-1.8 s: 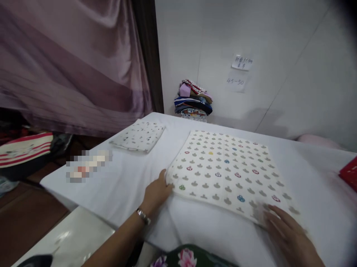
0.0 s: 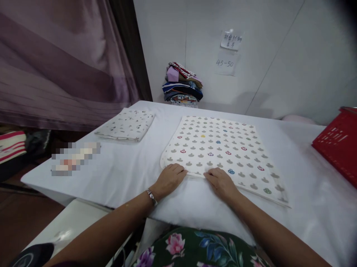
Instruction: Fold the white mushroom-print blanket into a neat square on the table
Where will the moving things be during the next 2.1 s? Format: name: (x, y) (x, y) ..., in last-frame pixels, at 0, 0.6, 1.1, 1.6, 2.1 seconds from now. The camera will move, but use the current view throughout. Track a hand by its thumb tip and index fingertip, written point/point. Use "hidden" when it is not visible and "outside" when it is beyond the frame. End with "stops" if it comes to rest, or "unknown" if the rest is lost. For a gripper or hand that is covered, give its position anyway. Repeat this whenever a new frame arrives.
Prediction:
left hand: (184, 174)/(186, 174) (186, 171)/(189, 170) (184, 176)/(188, 174) (182, 174)/(187, 173) (176, 178)/(184, 177)

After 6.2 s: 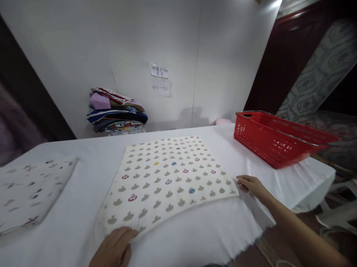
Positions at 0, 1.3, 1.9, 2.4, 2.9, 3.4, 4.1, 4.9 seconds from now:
left hand: (128, 244)/(135, 234) (131, 243)/(135, 231) (132, 246)/(137, 234) (149, 244)/(152, 231) (196, 214)/(195, 215) (196, 209)/(194, 213) (193, 207)/(193, 207) (192, 215)/(196, 214)
right hand: (238, 177)/(237, 180) (232, 189)/(240, 194) (236, 186)/(242, 189) (241, 191)/(243, 190) (230, 202)/(225, 200) (230, 199)/(224, 198) (232, 200)/(223, 198) (233, 203)/(227, 202)

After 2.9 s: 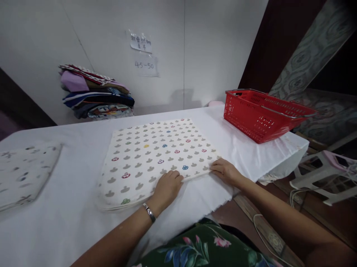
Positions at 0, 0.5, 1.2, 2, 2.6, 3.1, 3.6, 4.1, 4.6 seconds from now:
left hand: (182, 182)/(182, 183) (182, 179)/(181, 182) (180, 177)/(180, 178) (179, 184)/(183, 183) (182, 182)/(185, 184) (182, 186)/(186, 187) (189, 181)/(190, 184) (197, 180)/(198, 183) (195, 180)/(200, 179)
right hand: (213, 171)/(208, 171) (213, 169)/(208, 169) (214, 170)/(208, 169) (215, 172)/(210, 172) (215, 170)/(210, 171) (217, 171)/(212, 172) (217, 171)/(212, 172) (219, 172)/(213, 172) (227, 170)/(220, 165)

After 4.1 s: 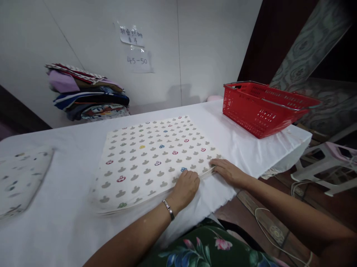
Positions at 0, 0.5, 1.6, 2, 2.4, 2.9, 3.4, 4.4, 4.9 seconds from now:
white mushroom-print blanket: (152, 155) (153, 156) (152, 155) (152, 155) (152, 155) (153, 157) (154, 160) (160, 162) (156, 155)
left hand: (195, 181)/(197, 184) (193, 181)/(198, 179) (194, 180)/(199, 178) (193, 180)/(199, 178) (194, 180)/(199, 179) (194, 185)/(200, 184) (200, 187)/(201, 187) (97, 237)/(115, 221) (131, 167)/(128, 159)
right hand: (218, 171)/(212, 171) (227, 169)/(220, 164) (228, 160)/(230, 163) (224, 160)/(229, 165) (222, 162)/(231, 169) (227, 165)/(231, 166) (207, 174)/(200, 164) unknown

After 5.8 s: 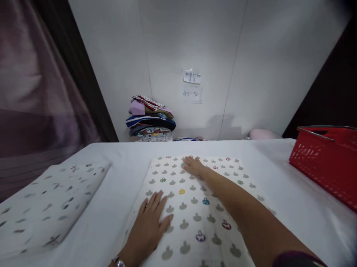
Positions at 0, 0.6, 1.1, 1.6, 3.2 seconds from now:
white mushroom-print blanket: (201, 210) (201, 210) (201, 210) (201, 210) (187, 206)
left hand: (169, 217)/(168, 198) (168, 216)/(168, 197) (168, 217)/(168, 197) (171, 219)/(169, 199) (139, 203)/(140, 201)
right hand: (183, 167)/(184, 160) (215, 166)/(215, 159) (225, 163)/(229, 158) (211, 168)/(212, 161) (156, 161)/(155, 159)

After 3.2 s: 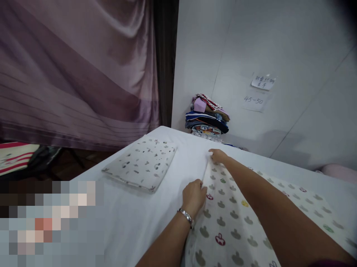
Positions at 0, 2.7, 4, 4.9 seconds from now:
right hand: (211, 156)/(210, 153) (210, 157)/(210, 157) (210, 157)/(209, 158) (210, 170)/(210, 171)

